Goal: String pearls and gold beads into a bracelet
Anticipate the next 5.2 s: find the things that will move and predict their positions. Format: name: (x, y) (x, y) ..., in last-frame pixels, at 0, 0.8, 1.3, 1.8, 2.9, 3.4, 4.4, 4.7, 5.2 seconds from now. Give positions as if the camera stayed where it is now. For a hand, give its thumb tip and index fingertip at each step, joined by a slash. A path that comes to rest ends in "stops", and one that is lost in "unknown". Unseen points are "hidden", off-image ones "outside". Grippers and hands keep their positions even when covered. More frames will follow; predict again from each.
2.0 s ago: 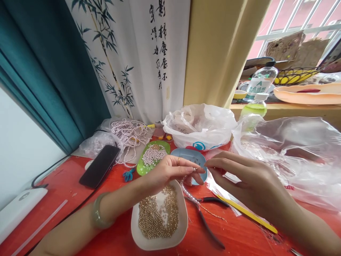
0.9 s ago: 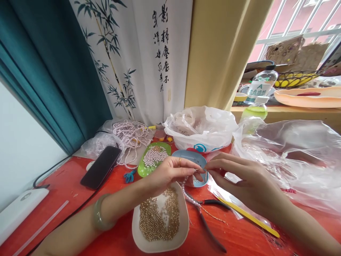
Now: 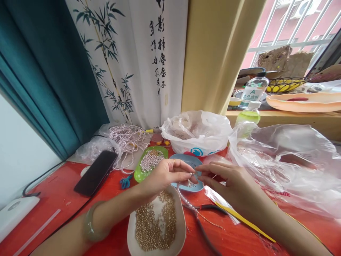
left hand: (193, 176)/(194, 172) (195, 179)/(194, 174) (194, 177)/(192, 174) (195, 177)/(192, 175) (194, 178)/(192, 176) (191, 176)/(192, 174) (194, 174)/(188, 171) stops
right hand: (202, 175)/(195, 175) (204, 179)/(195, 183) (205, 177)/(198, 184) (203, 177)/(197, 183) (202, 177)/(197, 184) (201, 176)/(198, 182) (202, 175)/(193, 169) stops

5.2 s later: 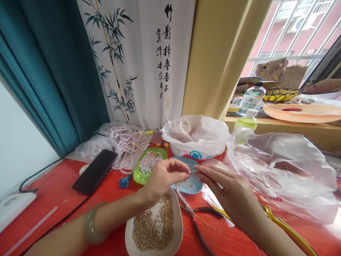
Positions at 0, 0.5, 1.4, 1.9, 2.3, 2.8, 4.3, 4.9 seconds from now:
left hand: (191, 175)/(188, 171) (190, 174)/(189, 172) (190, 174)/(188, 170) (192, 178)/(189, 173) (189, 174)/(189, 174) (187, 173)/(187, 173) (186, 176)/(190, 178) (189, 180)/(194, 180)
right hand: (204, 175)/(193, 170) (208, 177)/(195, 172) (202, 176)/(192, 171) (199, 175)/(195, 179) (199, 176)/(195, 179) (201, 175)/(197, 179) (198, 178)/(194, 178) (199, 179)/(194, 181)

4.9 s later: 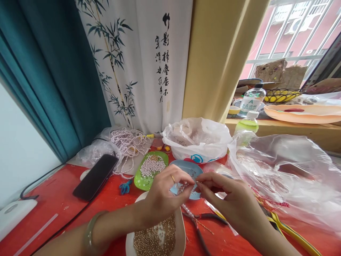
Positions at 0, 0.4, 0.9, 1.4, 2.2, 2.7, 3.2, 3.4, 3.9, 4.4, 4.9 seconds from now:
left hand: (191, 186)/(195, 186) (189, 184)/(193, 183) (189, 184)/(192, 182) (189, 184)/(192, 182) (190, 184)/(194, 183) (191, 185)/(194, 181) (189, 182)/(194, 183) (189, 183)/(193, 183) (183, 182)/(188, 185) (183, 181)/(186, 184) (187, 185)/(189, 187)
right hand: (201, 185)/(196, 187) (199, 184)/(194, 185) (200, 184)/(196, 185) (199, 185)/(193, 187) (199, 183)/(194, 186) (199, 182)/(195, 188) (198, 178)/(196, 188) (197, 180)/(195, 188) (195, 181)/(192, 188) (205, 177)/(198, 178) (201, 179)/(197, 185)

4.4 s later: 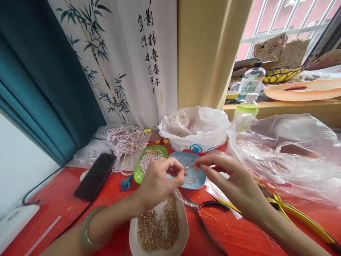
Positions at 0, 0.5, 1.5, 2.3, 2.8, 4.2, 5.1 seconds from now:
pearl bracelet strand: (184, 201) (183, 201) (180, 203) (179, 203) (180, 204) (178, 192) (182, 186)
left hand: (181, 172)/(184, 175) (185, 176)/(188, 178) (182, 178)/(184, 182) (185, 175)/(185, 176) (189, 180)/(188, 181) (177, 172)/(179, 172) (168, 186)/(170, 188)
right hand: (203, 166)/(196, 168) (200, 168)/(196, 175) (203, 177)/(197, 182) (199, 167)/(192, 168) (205, 168)/(197, 171) (200, 163)/(200, 163) (210, 155)/(211, 156)

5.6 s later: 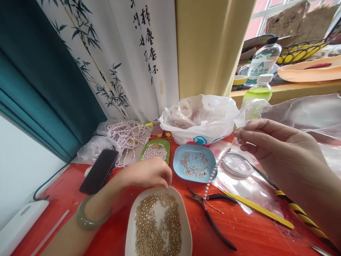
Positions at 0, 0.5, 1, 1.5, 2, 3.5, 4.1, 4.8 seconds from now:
pearl bracelet strand: (213, 174) (251, 157) (232, 193) hidden hidden hidden hidden (244, 191)
white dish of gold beads: (159, 228) (159, 237) (138, 229) (132, 222) (168, 230) (168, 213) stops
left hand: (168, 188)/(169, 191) (161, 199)/(158, 201) (148, 188)/(148, 193) (146, 181)/(147, 186) (169, 185)/(170, 195) (184, 164)/(187, 164) (189, 162)/(189, 162) (189, 157)/(186, 156)
right hand: (238, 133)/(241, 132) (291, 113)/(291, 111) (216, 163)/(205, 166) (211, 180)/(211, 188) unknown

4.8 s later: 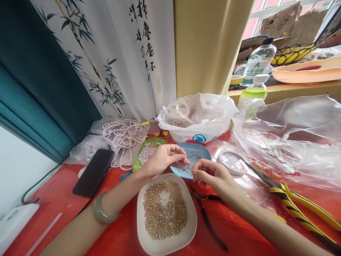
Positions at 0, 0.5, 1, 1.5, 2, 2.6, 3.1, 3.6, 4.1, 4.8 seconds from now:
pearl bracelet strand: (241, 189) (238, 191) (241, 191) (240, 190) (243, 191) (246, 194) (245, 193) (245, 192) (245, 192) (213, 183)
left hand: (188, 157)/(184, 156) (186, 153)/(182, 154) (186, 153)/(183, 154) (188, 153)/(184, 155) (189, 154)/(186, 156) (189, 154)/(186, 157) (188, 155)/(186, 157) (189, 157)/(187, 159) (190, 158)/(190, 161) (188, 160)/(188, 156)
right hand: (195, 173)/(197, 177) (192, 183)/(193, 188) (194, 182)/(196, 186) (195, 183)/(197, 186) (194, 178)/(198, 182) (194, 178)/(197, 182) (194, 177)/(199, 182) (194, 177)/(197, 182) (192, 175)/(195, 180) (200, 161)/(199, 167)

